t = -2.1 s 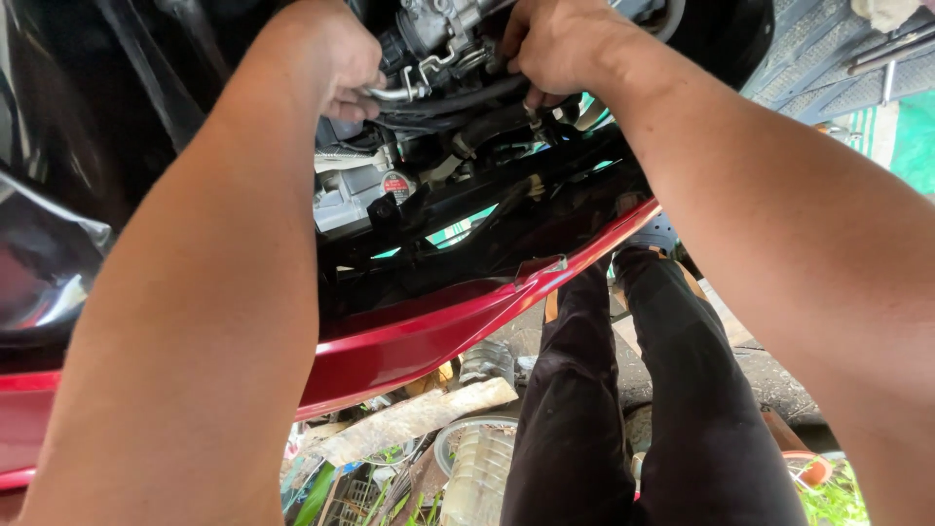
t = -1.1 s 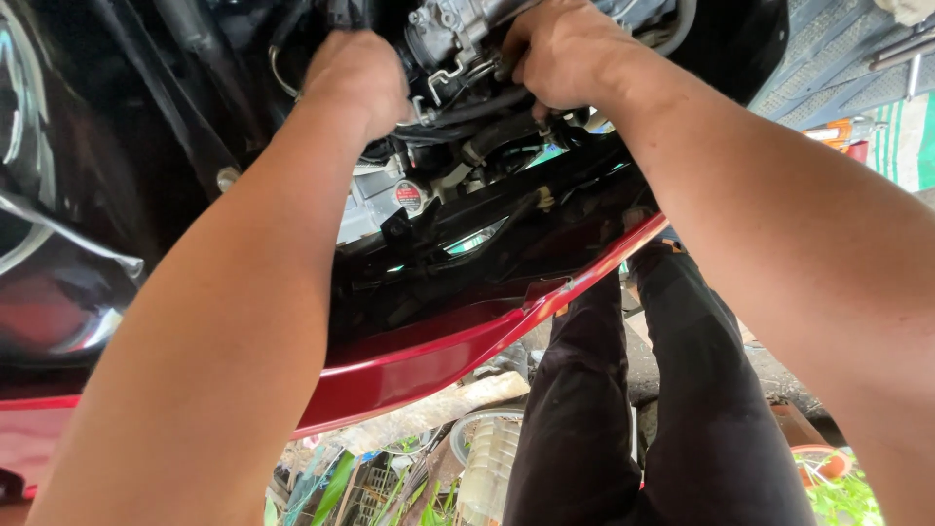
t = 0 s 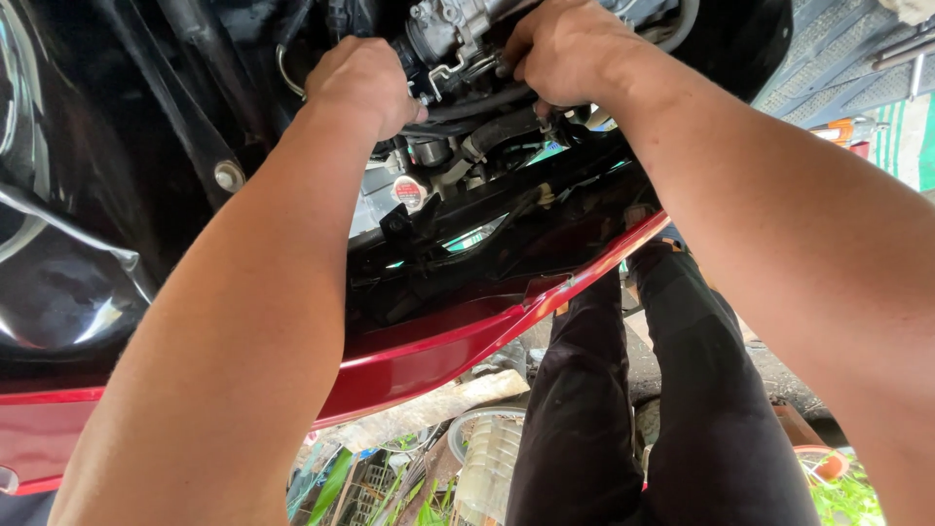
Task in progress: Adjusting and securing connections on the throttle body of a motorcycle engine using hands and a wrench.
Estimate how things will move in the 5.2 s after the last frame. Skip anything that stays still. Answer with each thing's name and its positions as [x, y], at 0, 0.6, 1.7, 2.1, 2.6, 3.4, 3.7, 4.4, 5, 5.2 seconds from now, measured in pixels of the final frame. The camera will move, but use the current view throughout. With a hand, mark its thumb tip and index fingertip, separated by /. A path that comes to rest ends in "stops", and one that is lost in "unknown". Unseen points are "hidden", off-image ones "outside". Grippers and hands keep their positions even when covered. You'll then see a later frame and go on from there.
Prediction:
black throttle cable with bent metal end: [416, 113] [418, 112] [498, 61] [499, 83] [494, 79] [446, 102] [448, 112] [432, 90] [449, 112] [449, 109]
left hand: [429, 116]/[384, 92] [432, 124]/[379, 92] [477, 78]/[484, 69] [436, 131]/[468, 74] [458, 117]/[482, 79] [435, 112]/[416, 97] [437, 116]/[419, 102] [435, 99]/[424, 88] [446, 108]/[430, 97] [445, 111]/[433, 96]
right hand: [527, 68]/[505, 70] [528, 72]/[506, 68] [534, 42]/[497, 51] [534, 38]/[524, 43] [535, 52]/[531, 57] [520, 52]/[518, 60] [522, 69]/[520, 75] [449, 67]/[487, 34] [461, 155]/[456, 127] [455, 122]/[455, 90]

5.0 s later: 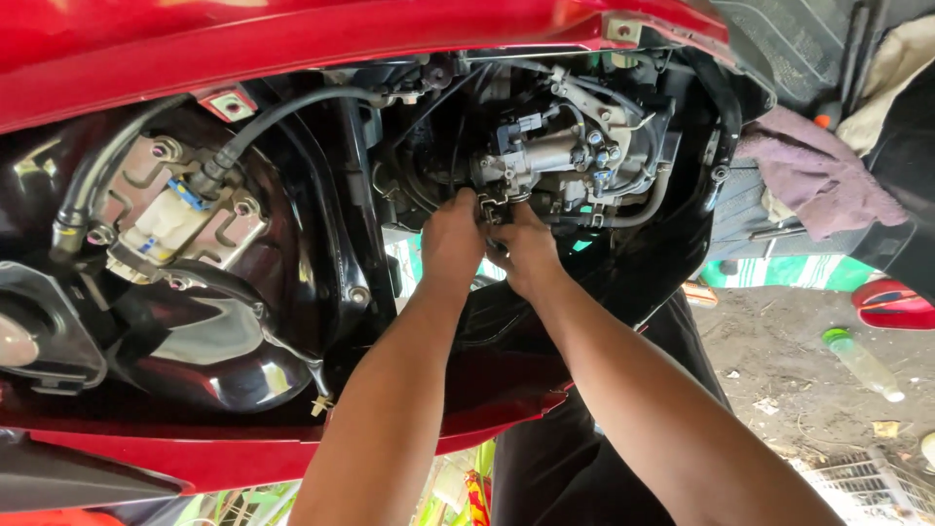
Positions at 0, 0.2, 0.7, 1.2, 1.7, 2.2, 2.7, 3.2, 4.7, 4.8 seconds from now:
left hand: [482, 228]/[473, 217] [481, 228]/[474, 215] [473, 231]/[467, 216] [471, 225]/[464, 210] [474, 221]/[462, 210] [472, 225]/[465, 215] [475, 222]/[468, 213] [465, 226]/[455, 207] [460, 217]/[452, 209] [473, 217]/[468, 210]
right hand: [482, 255]/[483, 235] [487, 240]/[491, 213] [492, 232]/[494, 206] [483, 258]/[483, 248] [488, 223]/[492, 215] [516, 257]/[492, 228] [498, 264]/[488, 231] [478, 222]/[485, 216] [494, 234]/[489, 219] [493, 234]/[489, 218]

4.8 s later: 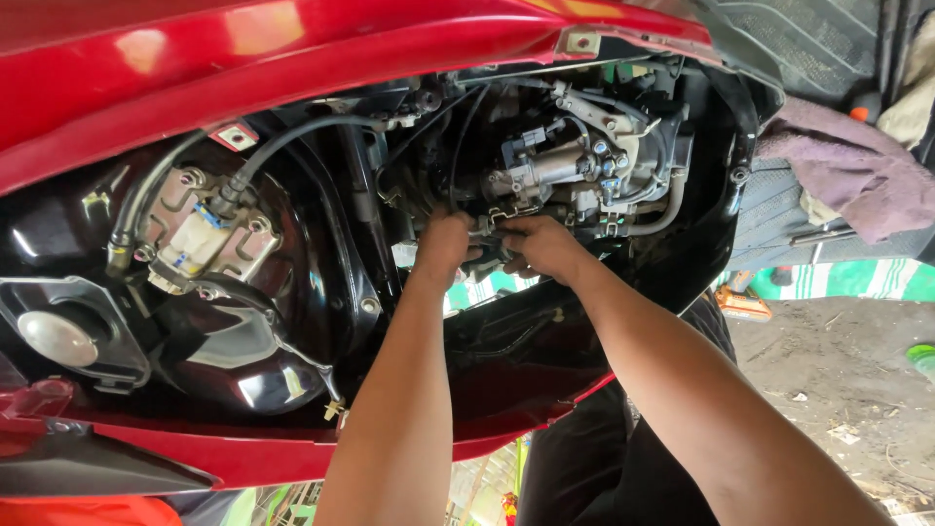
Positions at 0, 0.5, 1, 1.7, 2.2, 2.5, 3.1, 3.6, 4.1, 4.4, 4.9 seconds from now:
left hand: [479, 223]/[477, 218] [462, 221]/[452, 214] [467, 214]/[463, 213] [465, 218]/[466, 221] [473, 216]/[466, 211] [474, 223]/[472, 227] [472, 220]/[458, 209] [468, 222]/[464, 226] [474, 217]/[470, 224] [471, 221]/[473, 230] [470, 211]/[461, 213]

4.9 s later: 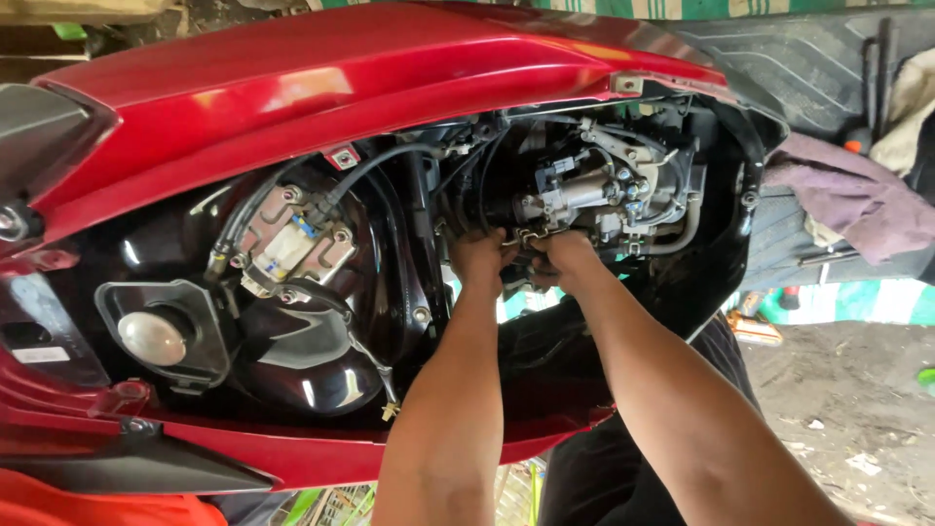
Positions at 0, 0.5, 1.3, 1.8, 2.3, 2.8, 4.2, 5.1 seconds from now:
right hand: [532, 241]/[534, 241] [543, 254]/[533, 248] [557, 254]/[545, 242] [546, 240]/[543, 231] [530, 236]/[536, 238] [536, 244]/[538, 238] [539, 241]/[537, 235] [525, 233]/[534, 236]

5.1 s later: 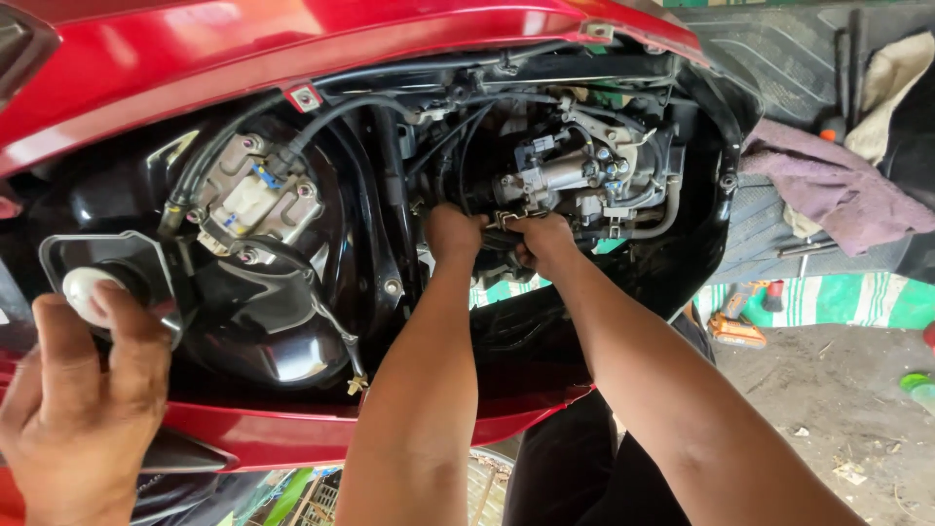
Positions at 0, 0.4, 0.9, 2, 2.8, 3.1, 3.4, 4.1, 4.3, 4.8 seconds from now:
black throttle cable with bent metal end: [489, 225] [491, 227] [492, 226] [491, 225] [492, 225] [491, 226] [491, 225] [478, 225] [470, 221] [499, 193]
left hand: [487, 220]/[473, 228] [468, 222]/[470, 235] [462, 217]/[475, 233] [465, 222]/[476, 233] [465, 219]/[475, 235] [464, 220]/[474, 234] [464, 223]/[474, 235] [449, 227]/[439, 215] [443, 214]/[432, 195] [511, 174]/[502, 186]
right hand: [507, 221]/[516, 225] [505, 224]/[513, 225] [507, 224]/[514, 222] [510, 221]/[519, 221] [512, 226]/[520, 218] [512, 228]/[520, 221] [511, 228]/[518, 224] [517, 234]/[520, 226] [536, 234]/[538, 222] [592, 221]/[566, 203]

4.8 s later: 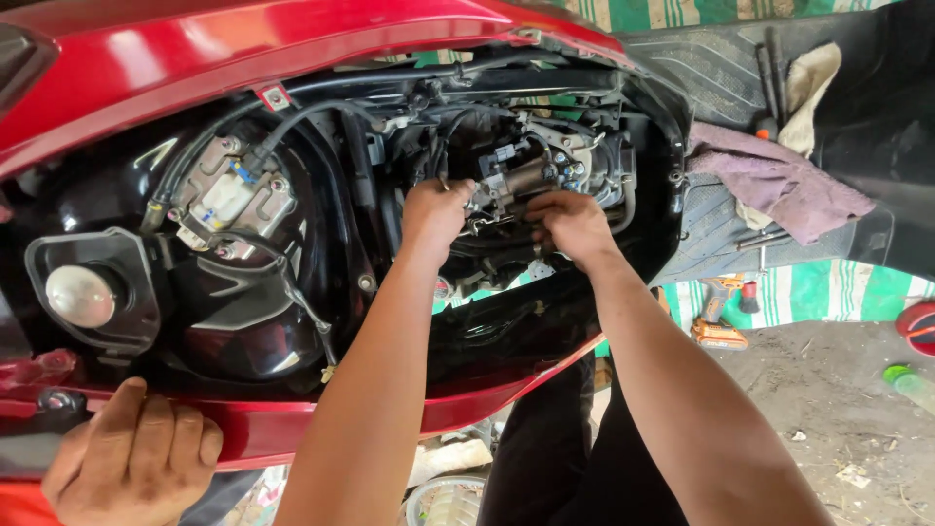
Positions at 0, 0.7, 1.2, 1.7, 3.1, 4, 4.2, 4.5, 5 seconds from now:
black throttle cable with bent metal end: [463, 200] [468, 198] [525, 199] [567, 190] [550, 202] [554, 200] stops
left hand: [472, 181]/[466, 195] [459, 163]/[475, 184] [537, 179]/[522, 191] [577, 171]/[560, 192] [550, 186]/[536, 200] [556, 187]/[536, 180] stops
right hand: [551, 221]/[527, 207] [512, 229]/[513, 246] [543, 235]/[542, 237] [514, 237]/[544, 239] [521, 228]/[521, 231] [523, 221]/[520, 226] [526, 216]/[518, 223] [524, 217]/[513, 226] [528, 225]/[517, 229]

